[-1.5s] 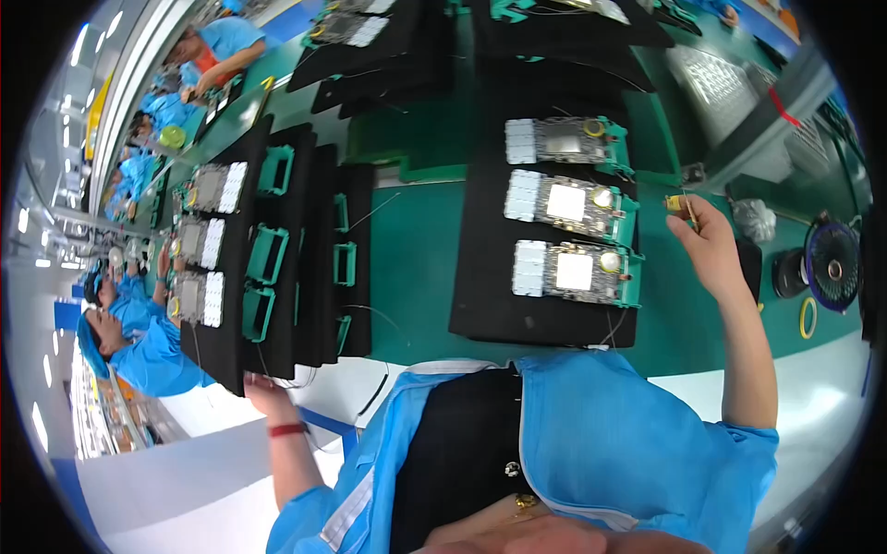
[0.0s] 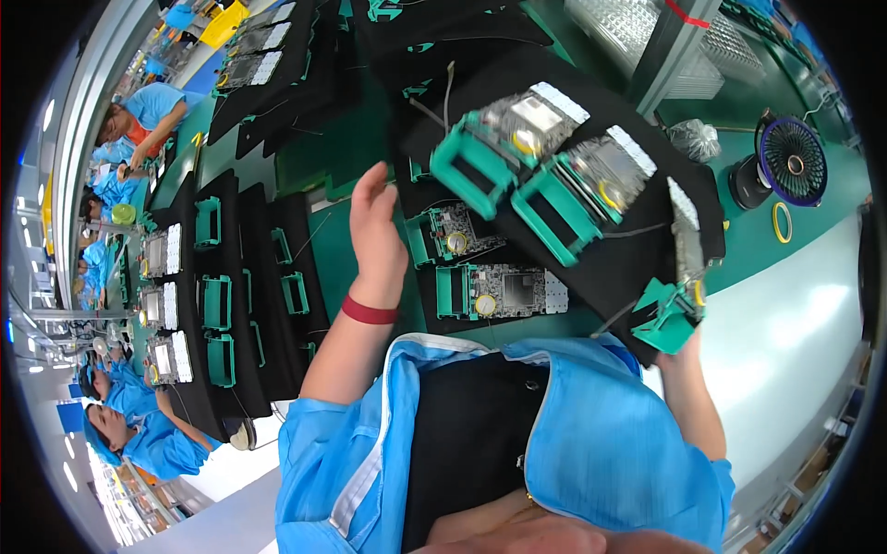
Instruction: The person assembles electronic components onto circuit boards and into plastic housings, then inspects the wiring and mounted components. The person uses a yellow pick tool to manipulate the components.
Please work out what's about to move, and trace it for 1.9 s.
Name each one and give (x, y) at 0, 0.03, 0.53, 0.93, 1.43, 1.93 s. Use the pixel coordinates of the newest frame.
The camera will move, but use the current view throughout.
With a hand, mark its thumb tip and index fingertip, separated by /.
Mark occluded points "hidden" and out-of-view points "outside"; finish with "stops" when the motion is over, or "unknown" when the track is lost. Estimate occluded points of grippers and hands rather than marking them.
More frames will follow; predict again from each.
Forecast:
black foam sheet: (596, 208) (576, 203) (501, 229) (469, 233) stops
circuit board with green housing: (507, 143) (499, 134) (481, 126) (469, 142) (455, 164) (449, 201)
circuit board with green housing: (585, 191) (568, 183) (486, 187) (467, 198) stops
circuit board with green housing: (679, 270) (666, 266) (511, 295) (471, 311) stops
left hand: (386, 191)/(383, 165) (389, 201)/(380, 177) (412, 270)/(386, 226) (364, 250)/(350, 205) (402, 178)/(386, 134) (426, 165)/(422, 159)
right hand: (678, 289)/(657, 282) (659, 291)/(641, 284) (556, 358)/(552, 348) (515, 331)/(489, 284) (490, 176)/(481, 132) (482, 210)/(489, 169)

